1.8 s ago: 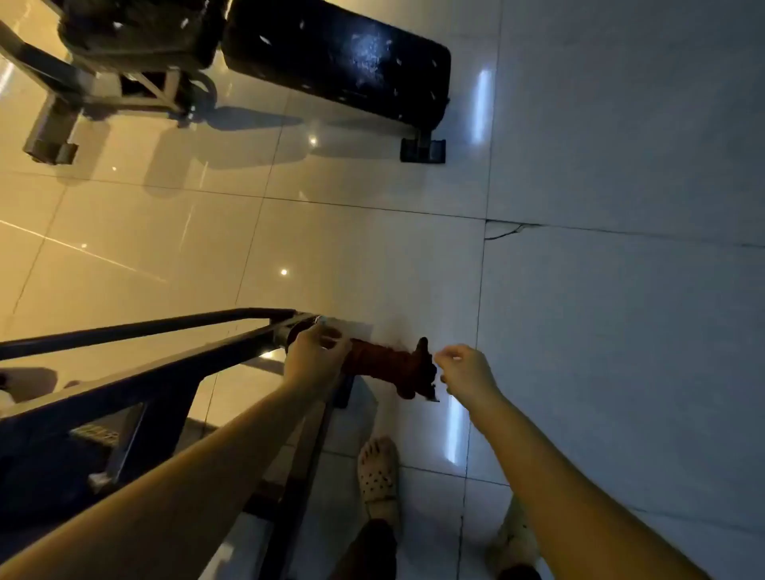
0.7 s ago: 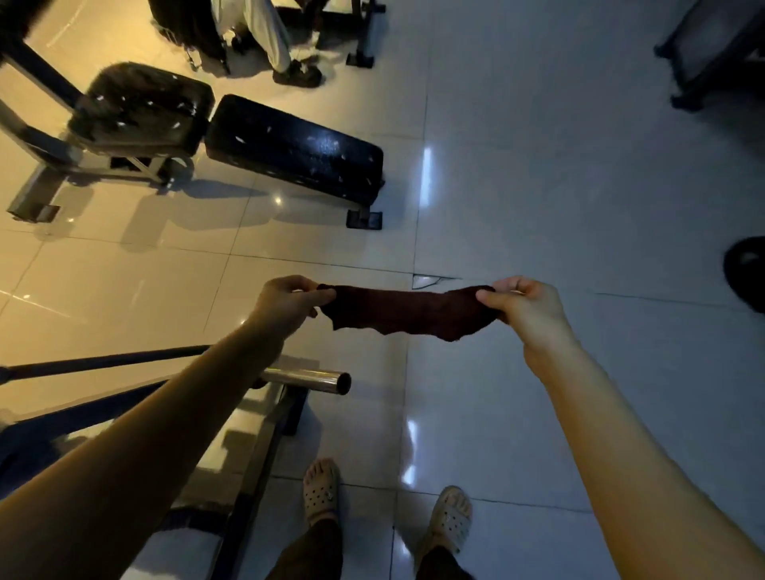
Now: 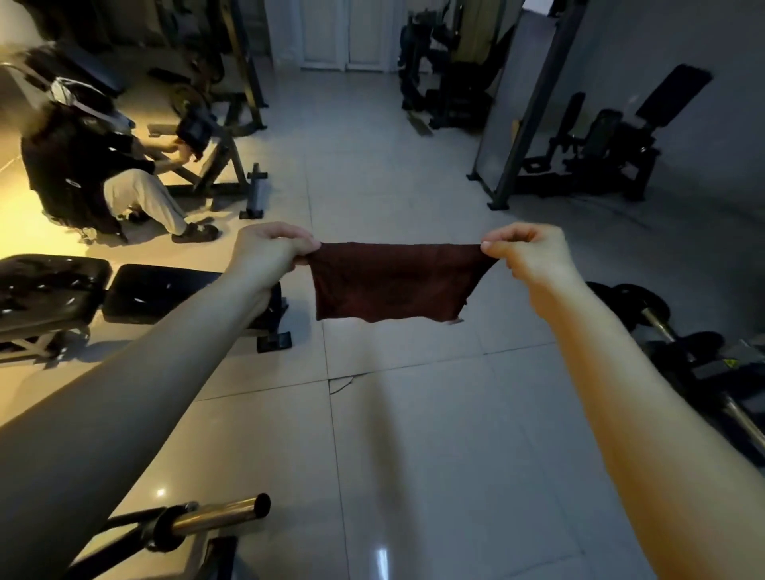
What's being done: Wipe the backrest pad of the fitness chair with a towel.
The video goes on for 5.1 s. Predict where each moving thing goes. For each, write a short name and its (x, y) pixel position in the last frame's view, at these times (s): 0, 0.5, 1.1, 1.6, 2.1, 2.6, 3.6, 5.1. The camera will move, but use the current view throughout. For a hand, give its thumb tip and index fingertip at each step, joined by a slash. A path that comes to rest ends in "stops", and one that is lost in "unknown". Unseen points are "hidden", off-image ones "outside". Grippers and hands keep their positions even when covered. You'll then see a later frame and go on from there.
dark red towel: (394, 281) (400, 291) (388, 326) (364, 362) (321, 400) (237, 385) (108, 347) outside
left hand: (319, 247)/(316, 242) (332, 274)/(335, 258) (315, 295)/(322, 296) (337, 334)/(340, 340) (318, 386)/(313, 367) (205, 370)/(224, 374) (103, 366)/(80, 354) outside
right hand: (486, 248)/(485, 244) (488, 268)/(478, 259) (456, 278)/(450, 282) (394, 333)/(388, 338) (321, 360)/(307, 373) (246, 323)/(221, 333) (119, 330)/(82, 322) outside

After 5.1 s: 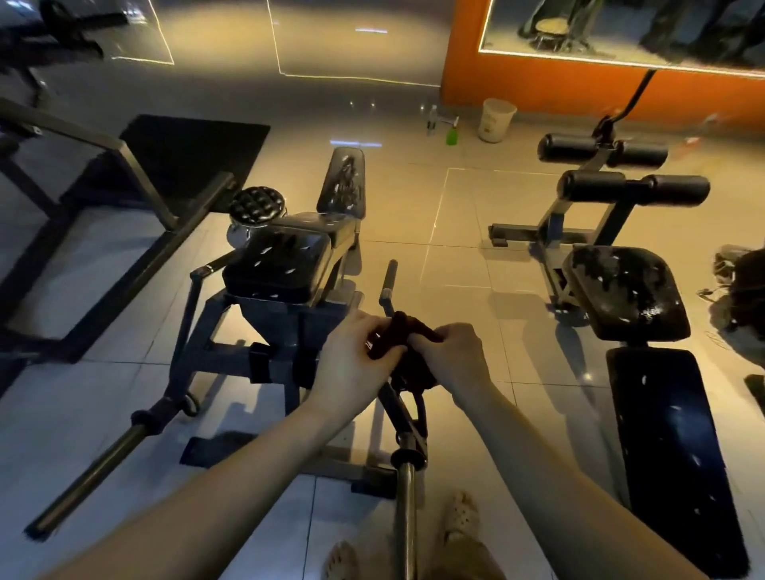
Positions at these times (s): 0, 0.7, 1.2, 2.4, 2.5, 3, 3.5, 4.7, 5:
dark red towel: (405, 349) (397, 275) (349, 280) (335, 257) (332, 268) (330, 277) (330, 276) (318, 301) (318, 298)
left hand: (401, 344)/(396, 322) (391, 277)/(380, 271) (308, 269)/(303, 262) (312, 260)/(306, 259) (311, 259)/(306, 259) (311, 260)/(305, 258) (310, 260)/(305, 258) (297, 287)/(291, 277) (297, 287)/(292, 278)
right hand: (408, 336)/(418, 354) (399, 266)/(396, 260) (346, 271)/(344, 269) (331, 248)/(330, 244) (327, 260)/(326, 256) (324, 270)/(322, 265) (325, 268)/(323, 263) (314, 291)/(315, 286) (315, 285)/(316, 281)

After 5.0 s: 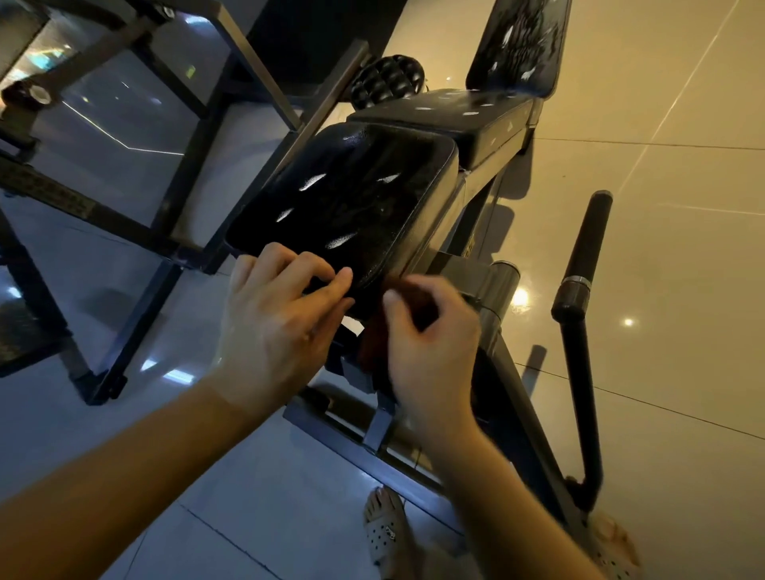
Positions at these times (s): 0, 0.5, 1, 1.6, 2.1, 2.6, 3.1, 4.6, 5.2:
dark red towel: (388, 321) (412, 280) (451, 200) (438, 221) (466, 168) (390, 330) (436, 234) (356, 346) (324, 332)
left hand: (341, 291)/(336, 263) (341, 289)/(338, 265) (343, 291)/(340, 269) (344, 290)/(340, 267) (344, 293)/(340, 267) (343, 293)/(338, 268) (344, 293)/(341, 268) (251, 287)/(261, 249) (237, 274)/(244, 225)
right hand: (386, 288)/(393, 273) (409, 254)/(413, 240) (449, 178)/(452, 166) (432, 203)/(437, 190) (466, 145)/(483, 137) (398, 299)/(405, 287) (424, 223)/(435, 216) (353, 323)/(371, 306) (320, 310)/(344, 310)

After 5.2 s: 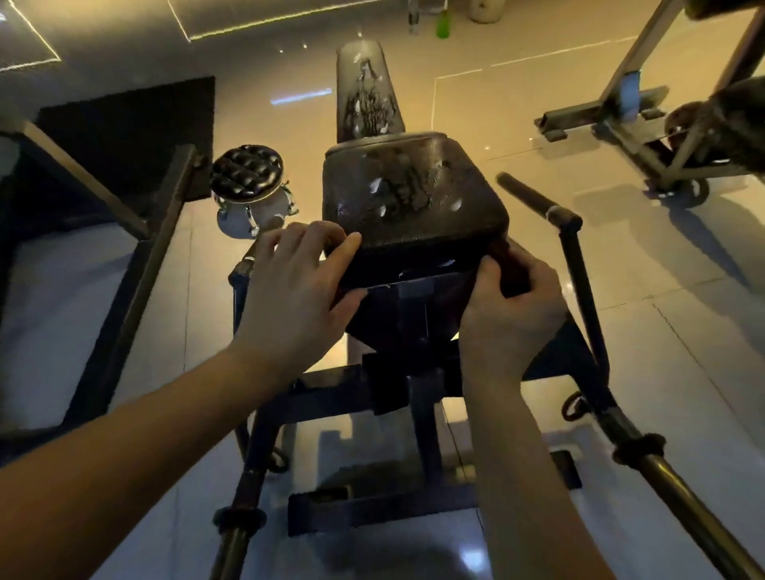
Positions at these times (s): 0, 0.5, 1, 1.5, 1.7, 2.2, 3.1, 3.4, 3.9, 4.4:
dark red towel: (496, 275) (449, 286) (379, 303) (408, 294) (441, 286) (375, 306) (409, 295) (381, 302) (405, 307) (478, 277)
left hand: (357, 285)/(344, 233) (348, 293)/(340, 238) (340, 263)/(342, 238) stops
right hand: (493, 251)/(504, 245) (440, 269)/(453, 261) (371, 286)/(382, 272) (404, 274)/(415, 260) (434, 264)/(450, 256) (369, 286)/(378, 271) (408, 274)/(421, 259) (377, 281)/(385, 269) (408, 286)/(418, 272) (471, 257)/(483, 248)

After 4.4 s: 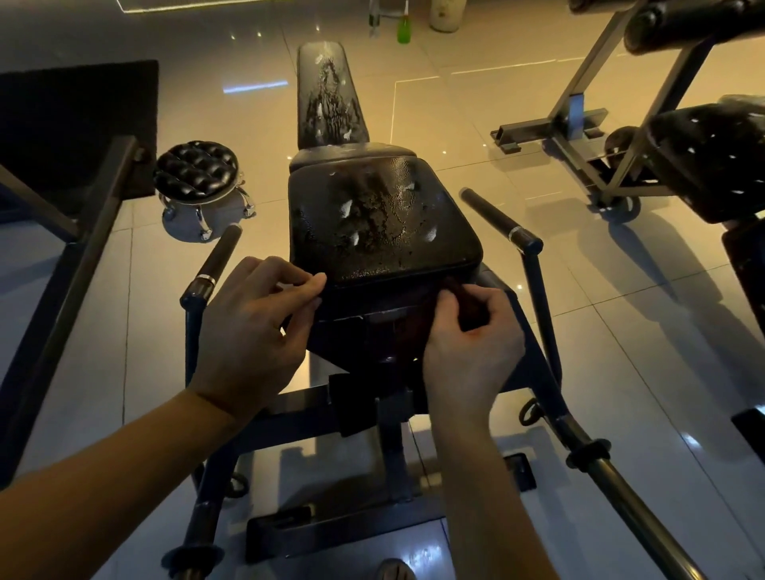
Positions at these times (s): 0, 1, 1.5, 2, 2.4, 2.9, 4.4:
dark red towel: (452, 311) (496, 289) (367, 335) (345, 335) (391, 313) (397, 323) (258, 254)
left hand: (311, 297)/(309, 271) (309, 299)/(309, 272) (304, 303)/(308, 274) (288, 311)/(308, 277) (300, 319)/(319, 280) (291, 312)/(322, 280) (286, 174)/(303, 182)
right hand: (445, 292)/(456, 282) (490, 277)/(523, 263) (366, 332)/(385, 305) (347, 326)/(360, 308) (383, 294)/(404, 282) (392, 312)/(415, 294) (276, 254)/(283, 267)

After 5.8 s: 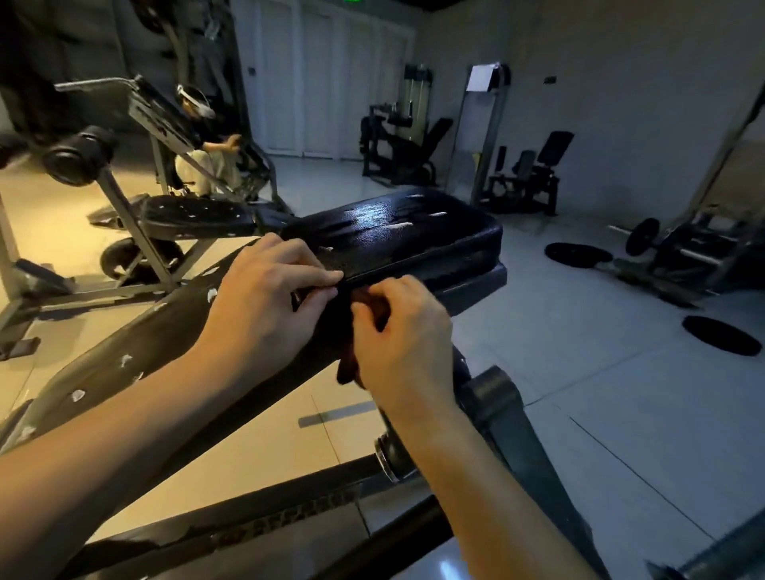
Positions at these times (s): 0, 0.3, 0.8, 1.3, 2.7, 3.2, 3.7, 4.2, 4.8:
dark red towel: (365, 323) (466, 283) (399, 309) (404, 317) (373, 320) (362, 334) (363, 335) (423, 297) (362, 328)
right hand: (361, 300)/(364, 294) (469, 257)/(468, 256) (399, 285)/(400, 280) (408, 291)/(410, 284) (378, 292)/(380, 287) (363, 312)/(362, 306) (362, 308)/(365, 301) (425, 269)/(429, 264) (365, 303)/(369, 296)

